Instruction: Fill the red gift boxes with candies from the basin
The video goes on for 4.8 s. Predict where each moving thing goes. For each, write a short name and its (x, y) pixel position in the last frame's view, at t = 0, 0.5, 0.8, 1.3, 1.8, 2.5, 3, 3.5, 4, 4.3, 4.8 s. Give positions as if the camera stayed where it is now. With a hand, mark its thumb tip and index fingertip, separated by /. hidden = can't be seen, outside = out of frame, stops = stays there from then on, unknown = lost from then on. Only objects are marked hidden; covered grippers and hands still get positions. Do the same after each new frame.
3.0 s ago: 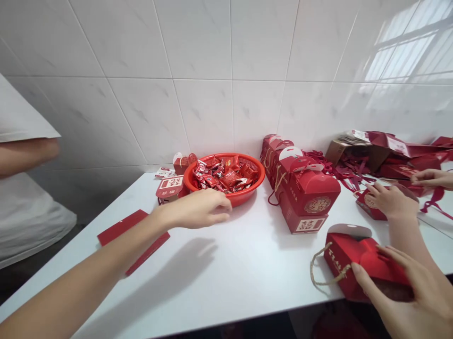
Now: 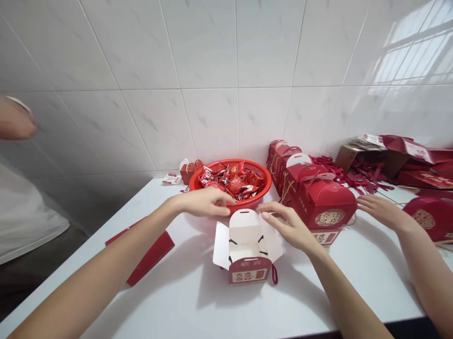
handful of red wrapped candies: hidden hidden hidden hidden hidden (229, 181) (229, 185) (239, 187) (238, 220) (244, 251) (244, 251)
right hand: (262, 214)/(256, 214) (268, 204)/(263, 208) (266, 204)/(262, 211) (263, 207)/(262, 214) (260, 209)/(260, 216) (262, 209)/(261, 215) (261, 209)/(259, 211) (264, 204)/(261, 200) (257, 223)/(260, 227) stops

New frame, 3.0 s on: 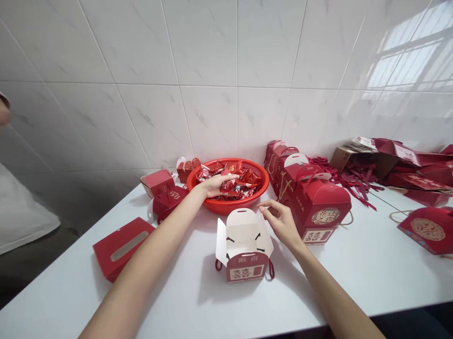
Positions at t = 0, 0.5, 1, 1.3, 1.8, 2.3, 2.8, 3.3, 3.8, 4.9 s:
red gift box with dark red cord handles: (244, 249) (244, 248) (246, 253) (243, 253) (244, 250) (243, 249) (247, 237) (252, 232) (254, 236) (254, 237)
handful of red wrapped candies: (228, 184) (239, 185) (238, 217) (244, 248) (244, 248) (244, 248) (244, 248) hidden hidden hidden
left hand: (238, 177)/(242, 176) (246, 190)/(254, 175) (234, 231)/(252, 225) (235, 241)/(255, 221) (248, 191)/(259, 184) (244, 189)/(249, 192) (246, 178)/(247, 183) (237, 213)/(234, 216) (261, 242)/(261, 232) (247, 230)/(251, 220)
right hand: (259, 207)/(257, 210) (263, 202)/(260, 198) (256, 221)/(259, 225) (256, 222)/(262, 227) (259, 220)/(262, 226) (259, 221)/(259, 225) (272, 217)/(266, 214) (270, 205)/(271, 203) (260, 212)/(258, 214) (276, 205)/(272, 212)

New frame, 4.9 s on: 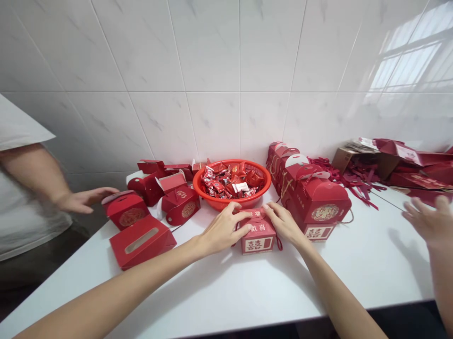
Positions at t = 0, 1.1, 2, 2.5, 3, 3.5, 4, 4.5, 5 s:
red gift box with dark red cord handles: (257, 232) (264, 236) (360, 233) hidden hidden hidden hidden hidden hidden
red gift box with oval window: (142, 243) (142, 243) (142, 243) (142, 243) (147, 251) (153, 259) (209, 269) (243, 231) (246, 219)
left hand: (250, 225)/(253, 216) (251, 233)/(261, 226) (238, 261)/(250, 259) (175, 234)/(194, 214) unknown
right hand: (278, 202)/(273, 209) (254, 245)/(263, 225) (352, 228)/(368, 217) unknown

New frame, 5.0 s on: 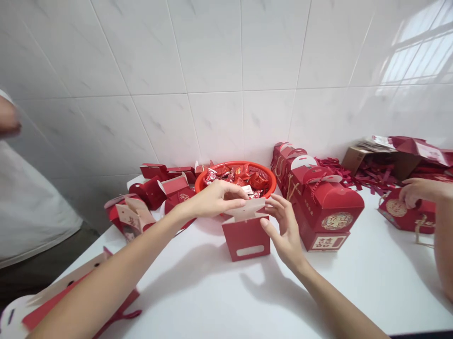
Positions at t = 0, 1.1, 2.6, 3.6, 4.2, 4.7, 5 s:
red gift box with oval window: (247, 233) (249, 242) (248, 241) (248, 244) (248, 244) (255, 224) (256, 227)
handful of red wrapped candies: hidden hidden hidden hidden (228, 182) (237, 171) (249, 185)
left hand: (247, 204)/(250, 207) (230, 177)/(232, 177) (224, 197)/(228, 191) (248, 188)/(243, 191) (244, 174)/(236, 180) (245, 169)/(243, 167) (248, 185)/(252, 181)
right hand: (262, 219)/(268, 198) (262, 219)/(253, 215) (263, 220)/(252, 215) (262, 222)/(251, 216) (262, 222)/(252, 216) (267, 214)/(268, 195) (265, 212)/(267, 191)

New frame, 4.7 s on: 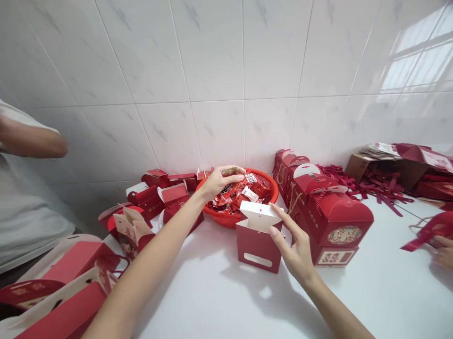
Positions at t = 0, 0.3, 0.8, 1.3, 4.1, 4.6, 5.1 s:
red gift box with oval window: (258, 238) (259, 241) (258, 242) (259, 244) (391, 248) stops
gift box with cartoon couple print: (133, 234) (133, 234) (133, 234) (133, 234) (133, 234) (139, 247) (181, 256)
handful of red wrapped candies: (239, 180) (252, 196) (252, 201) (254, 197) hidden hidden hidden
left hand: (247, 178)/(245, 175) (251, 196)/(254, 191) (263, 191)/(268, 194) (269, 202)/(273, 197) (183, 219)/(184, 219) (127, 231)/(139, 232) unknown
right hand: (271, 227)/(271, 205) (268, 224)/(270, 201) (268, 224)/(268, 202) (269, 223)/(267, 202) (449, 238)/outside (335, 236)/(335, 231) (273, 238)/(268, 228)

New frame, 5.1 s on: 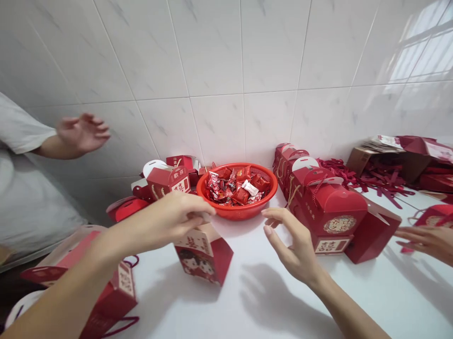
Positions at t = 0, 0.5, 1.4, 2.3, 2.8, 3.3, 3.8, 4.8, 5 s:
gift box with cartoon couple print: (183, 242) (250, 253) (248, 256) (249, 255) (259, 237) (265, 230) (265, 235) (266, 231) (267, 232)
handful of red wrapped candies: hidden hidden hidden (234, 192) (242, 186) (251, 196) hidden hidden hidden
right hand: (268, 226)/(264, 217) (264, 223)/(267, 228) (259, 232)/(248, 239) (260, 232)/(248, 237) (270, 224)/(259, 218) (277, 215)/(267, 204) (277, 213)/(267, 202) (277, 214)/(267, 207) (277, 213)/(267, 206)

